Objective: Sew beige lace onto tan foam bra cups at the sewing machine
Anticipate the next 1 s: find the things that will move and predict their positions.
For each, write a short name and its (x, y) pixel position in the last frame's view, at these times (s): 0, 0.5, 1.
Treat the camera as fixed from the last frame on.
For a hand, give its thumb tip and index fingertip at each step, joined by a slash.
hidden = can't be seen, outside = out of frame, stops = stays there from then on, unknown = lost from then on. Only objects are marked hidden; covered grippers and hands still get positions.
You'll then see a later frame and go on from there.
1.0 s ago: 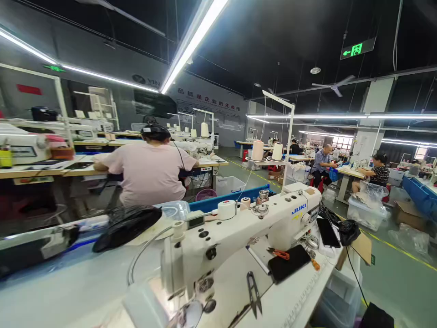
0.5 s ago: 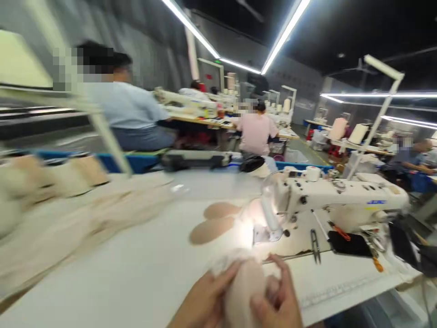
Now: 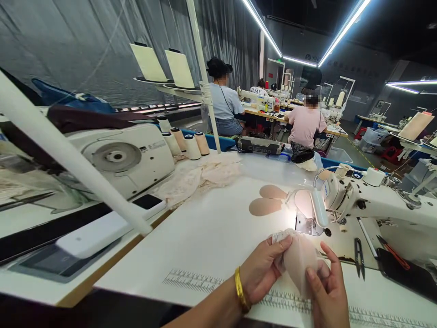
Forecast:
tan foam cup with lace attached: (298, 260) (300, 261) (307, 288)
left hand: (295, 236)/(299, 241) (300, 243)/(305, 241) (300, 305)/(297, 306)
right hand: (311, 267)/(321, 245) (311, 270)/(323, 247) (311, 263)/(313, 256)

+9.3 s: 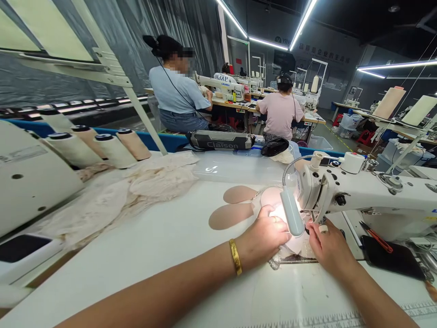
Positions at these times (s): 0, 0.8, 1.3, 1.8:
left hand: (277, 239)/(288, 240) (283, 240)/(279, 248) (272, 207)/(280, 207) (284, 238)/(282, 245)
right hand: (313, 228)/(306, 229) (309, 243)/(302, 249) (307, 240)/(306, 247) (307, 239)/(308, 248)

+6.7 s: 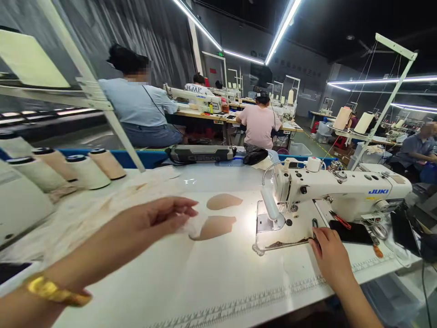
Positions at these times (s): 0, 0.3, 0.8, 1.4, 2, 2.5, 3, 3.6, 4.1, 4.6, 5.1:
dark metal thread snips: (315, 230) (303, 247) (278, 255) (298, 245) (316, 235) stops
tan foam bra cup: (213, 227) (213, 227) (213, 227) (213, 227) (213, 227) (213, 227) (213, 227) (213, 227) (213, 227) (220, 225) (248, 255)
beige lace piece: hidden (241, 236) (239, 235) (244, 250) (248, 252) (248, 282) (235, 295) (251, 270) (244, 279) (243, 274) (248, 282)
beige lace piece: hidden hidden hidden (177, 284) (138, 250) stops
right hand: (312, 238)/(309, 230) (314, 240)/(303, 236) (285, 256)/(280, 257) (295, 250)/(298, 248) (263, 253)/(259, 260) (259, 254)/(260, 246) (265, 247)/(272, 255) (266, 249)/(263, 253) (264, 241)/(266, 241) (265, 237)/(265, 241) (260, 246)/(263, 243)

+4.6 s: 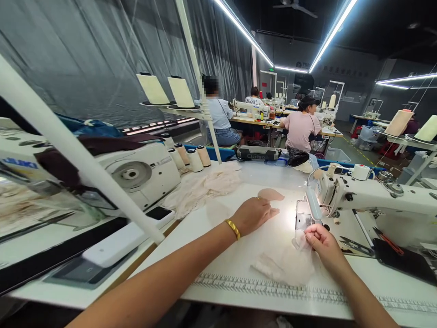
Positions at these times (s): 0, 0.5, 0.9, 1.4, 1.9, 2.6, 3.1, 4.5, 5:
tan foam bra cup: (271, 212) (298, 245) (304, 236) (302, 227) (307, 219) (308, 220) (308, 219) hidden hidden
beige lace piece: (287, 260) (291, 267) (291, 250) (277, 217) (281, 219) (284, 218) (285, 210) hidden hidden
left hand: (279, 214)/(279, 204) (298, 244)/(299, 230) (275, 226)/(275, 229) (294, 236)/(295, 243) (299, 234)/(298, 240) (305, 234)/(300, 236) (306, 226)/(304, 230) unknown
right hand: (306, 233)/(305, 237) (302, 239)/(303, 238) (304, 240)/(304, 224) (314, 238)/(309, 245) (320, 239)/(309, 239) (320, 237)/(311, 236) (321, 235)/(315, 237) unknown

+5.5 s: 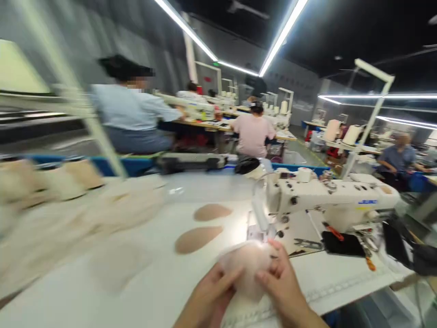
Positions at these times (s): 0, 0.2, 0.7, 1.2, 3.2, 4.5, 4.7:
tan foam bra cup: (250, 270) (250, 274) (255, 273) (258, 272) (267, 260) (260, 239) (260, 240)
beige lace piece: (236, 301) (228, 267) (225, 269) (232, 269) (264, 291) (259, 264) (258, 264)
left hand: (243, 261)/(247, 254) (234, 253)/(236, 254) (241, 256)/(246, 249) (249, 255)/(258, 254) (256, 273)/(256, 280) (248, 251)/(254, 254) (243, 253)/(250, 256)
right hand: (257, 277)/(264, 244) (257, 275)/(269, 245) (259, 275)/(271, 246) (260, 273)/(272, 244) (279, 247)/(271, 252) (281, 236)/(275, 238) (281, 238)/(275, 237)

